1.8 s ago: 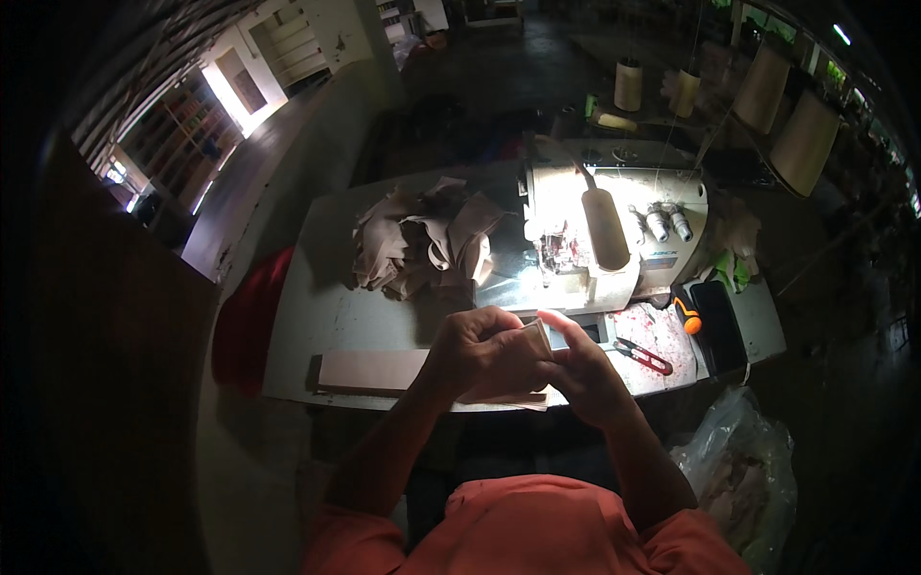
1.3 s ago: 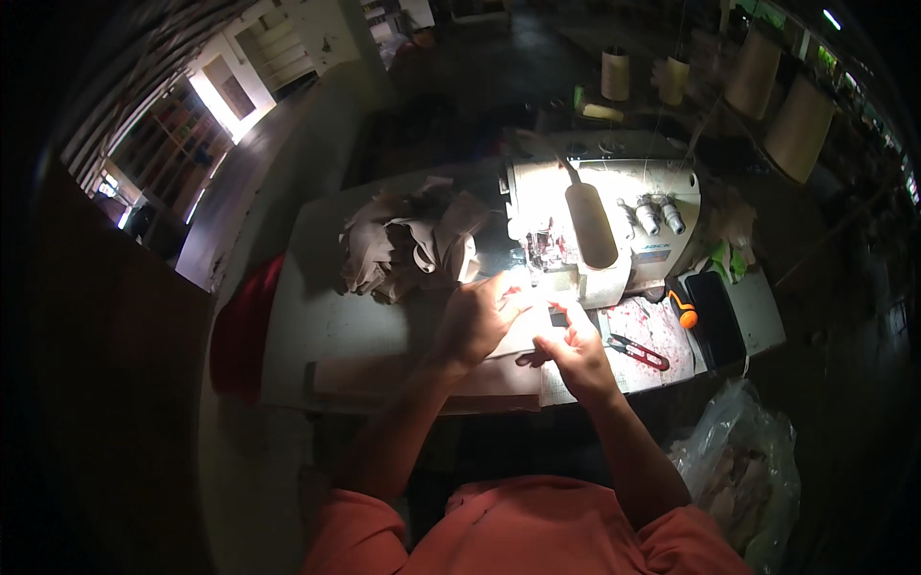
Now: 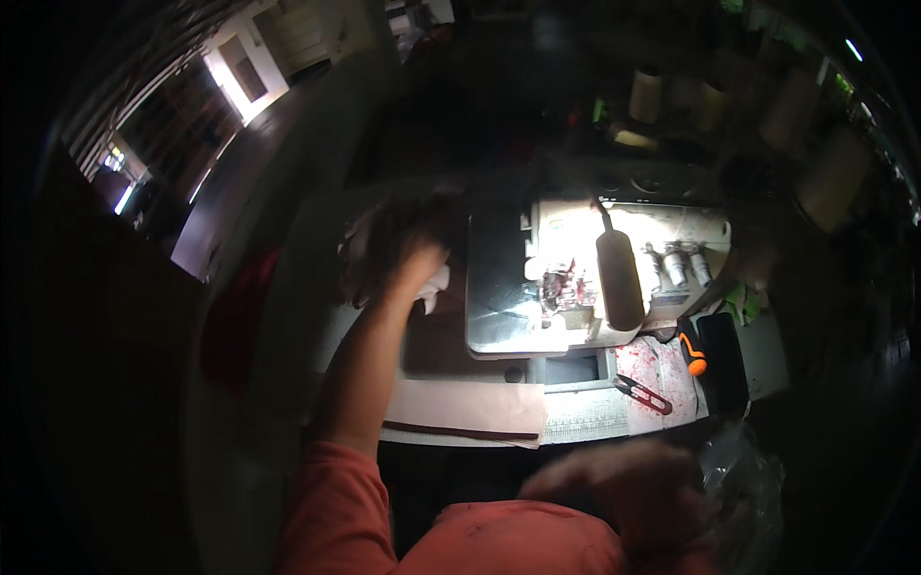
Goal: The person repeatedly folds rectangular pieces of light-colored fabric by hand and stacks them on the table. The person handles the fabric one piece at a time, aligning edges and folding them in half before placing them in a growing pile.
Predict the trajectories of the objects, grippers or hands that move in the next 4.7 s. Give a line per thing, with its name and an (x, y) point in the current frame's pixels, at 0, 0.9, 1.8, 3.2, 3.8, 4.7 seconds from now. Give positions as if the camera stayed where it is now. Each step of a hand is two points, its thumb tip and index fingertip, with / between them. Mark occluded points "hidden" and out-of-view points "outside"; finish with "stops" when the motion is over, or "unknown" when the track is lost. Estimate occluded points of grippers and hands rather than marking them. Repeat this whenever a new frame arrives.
beige fabric strip: (429, 276) (386, 274) stops
beige fabric strip: (429, 404) (429, 404) (417, 417) (452, 402) (510, 416) (527, 362)
left hand: (445, 231)/(455, 205) (450, 343)/(451, 322) (524, 411)/(520, 403) (450, 401)/(431, 365) (511, 388)/(505, 389) (517, 353)/(524, 342)

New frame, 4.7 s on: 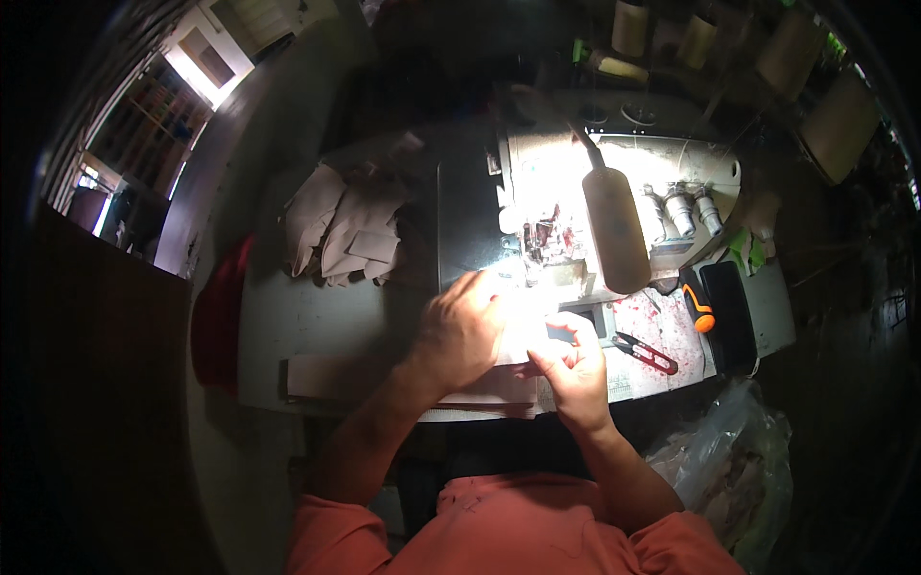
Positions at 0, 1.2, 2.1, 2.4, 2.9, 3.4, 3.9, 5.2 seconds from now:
beige fabric strip: (518, 323) (359, 236) (359, 236) (359, 236) (359, 236) (359, 236) (359, 236) hidden
beige fabric strip: (391, 379) (391, 379) (406, 363) (460, 376) (505, 377) (512, 318) (508, 298) (360, 234)
left hand: (506, 314)/(512, 302) (506, 363)/(499, 352) (269, 360)/(279, 329) (530, 415)/(506, 350) (496, 369)/(495, 365) (508, 305)/(510, 294) (508, 304)/(514, 289) (518, 365)/(510, 363)
right hand: (538, 348)/(533, 331) (590, 360)/(579, 348) (528, 357)/(523, 362) (518, 377)/(509, 376) (520, 407)/(515, 400) (534, 339)/(528, 334) (532, 324)/(523, 307) (566, 355)/(560, 348)

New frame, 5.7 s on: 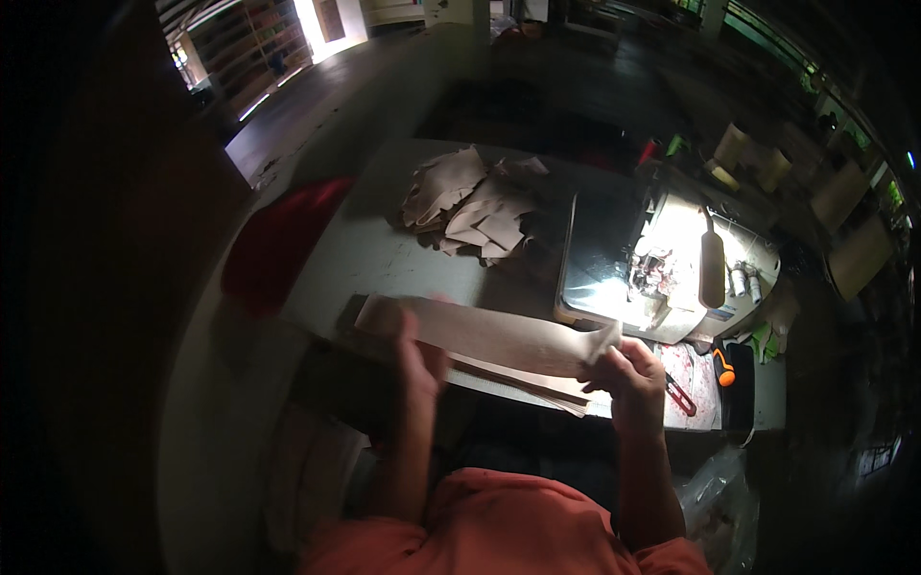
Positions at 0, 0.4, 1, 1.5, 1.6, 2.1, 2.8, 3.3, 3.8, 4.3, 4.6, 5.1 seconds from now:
beige fabric strip: (497, 339) (517, 365) (582, 376) (588, 334) (584, 323) (576, 296) (482, 220) stops
beige fabric strip: (475, 369) (475, 369) (475, 369) (475, 369) (475, 369) (475, 369) (482, 349) (484, 345) (539, 349) (578, 374) (585, 358) (595, 315)
left hand: (407, 312)/(436, 299) (564, 375)/(556, 327) (606, 344)/(596, 350) (602, 321)/(611, 311) (601, 310)/(608, 301) (598, 301)/(608, 289) (574, 378)/(571, 373) (564, 387)/(558, 381) (518, 345)/(517, 308) (597, 354)/(595, 351) (604, 328)/(595, 323) (606, 299)/(614, 291)
right hand: (612, 351)/(601, 347) (599, 359)/(583, 355) (607, 389)/(601, 385) (614, 349)/(621, 332) (614, 342)/(616, 326) (614, 333)/(607, 320) (644, 387)/(636, 376) (589, 361)/(591, 362) (590, 353)/(574, 359) (604, 375)/(594, 369) (611, 362)/(606, 358) (615, 336)/(610, 324)

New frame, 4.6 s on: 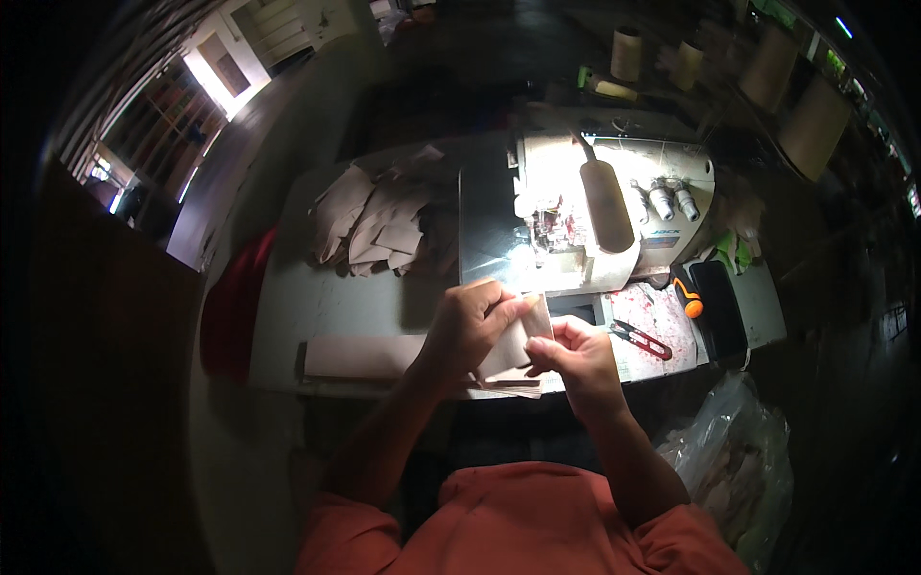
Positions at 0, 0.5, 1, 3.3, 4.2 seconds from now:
beige fabric strip: (514, 342) (517, 290) (491, 246) (393, 229) (393, 229)
beige fabric strip: (404, 358) (404, 358) (404, 358) (513, 350) (515, 300)
left hand: (519, 306)/(511, 303) (519, 272)/(525, 261) (511, 265)/(519, 246) (511, 318)/(506, 321) (519, 287)/(520, 276)
right hand: (536, 342)/(532, 338) (541, 309)/(534, 296) (557, 315)/(546, 303) (535, 355)/(527, 342) (542, 319)/(534, 308)

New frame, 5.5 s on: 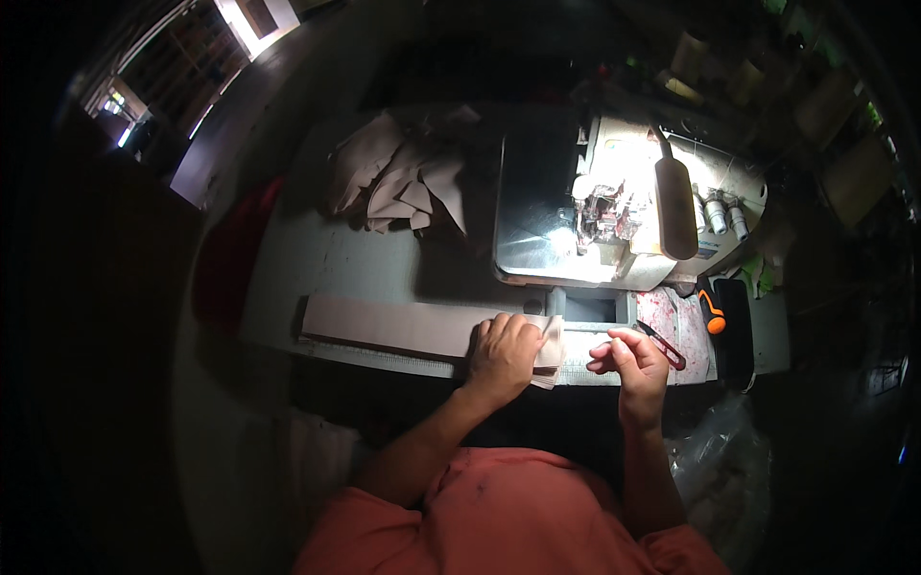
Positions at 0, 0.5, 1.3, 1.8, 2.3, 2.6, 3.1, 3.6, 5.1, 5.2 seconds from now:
beige fabric strip: (429, 328) (426, 326) (483, 339) (533, 340) (557, 287) (555, 291) (553, 267) (511, 198) (465, 214) (465, 214)
beige fabric strip: hidden hidden (415, 330) (415, 330) (415, 330) (415, 330) (415, 330) (415, 330) (433, 329) (469, 335)
left hand: (540, 345)/(533, 340) (530, 337)/(522, 339) (520, 352)/(511, 293) (546, 313)/(544, 314) (564, 266)/(567, 259) (555, 282)/(565, 269) (558, 260)/(564, 249) (539, 212)/(539, 195) (317, 297)/(329, 275) (420, 316)/(418, 285)
right hand: (615, 345)/(605, 335) (572, 331)/(577, 335) (550, 317)/(529, 318) (554, 353)/(549, 340) (573, 306)/(575, 299) (569, 315)/(568, 307) (575, 297)/(570, 282) (605, 331)/(597, 319) (571, 325)/(561, 328) (553, 326)/(540, 328)

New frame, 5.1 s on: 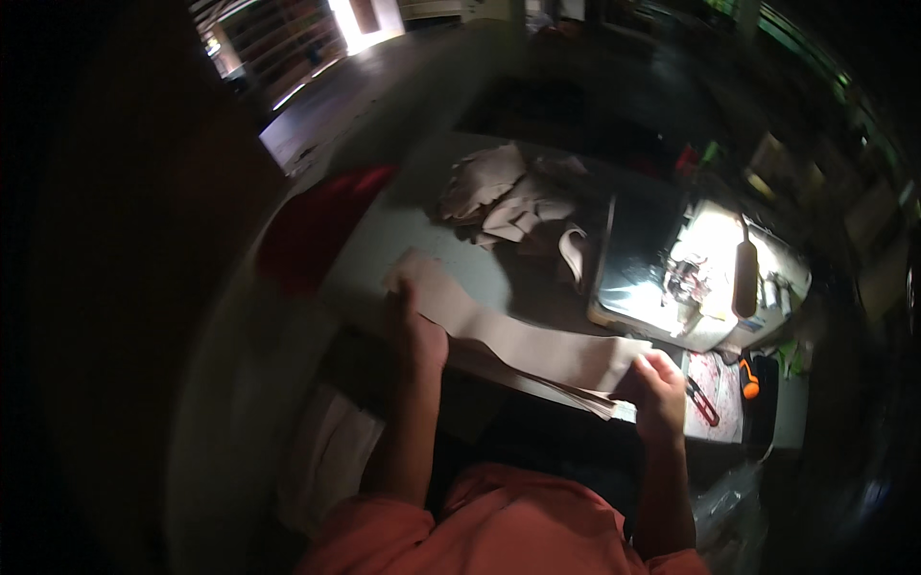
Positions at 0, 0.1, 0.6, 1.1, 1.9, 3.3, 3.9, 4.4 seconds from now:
beige fabric strip: (515, 342) (548, 354) (596, 377) (615, 335) (613, 294) (575, 242) stops
beige fabric strip: hidden (483, 339) (483, 339) (483, 339) (483, 339) (507, 344) (562, 361) (595, 365)
left hand: (414, 287)/(426, 271) (512, 327)/(514, 299) (624, 350)/(618, 348) (639, 313)/(634, 306) (632, 314)/(641, 305) (598, 387)/(597, 387) (602, 386)/(610, 339) (624, 341)/(617, 341)
right hand: (639, 359)/(629, 361) (626, 357)/(613, 358) (628, 378)/(624, 366) (642, 350)/(637, 345) (644, 337)/(639, 323) (619, 361)/(621, 368) (630, 353)/(614, 358) (627, 380)/(622, 372)

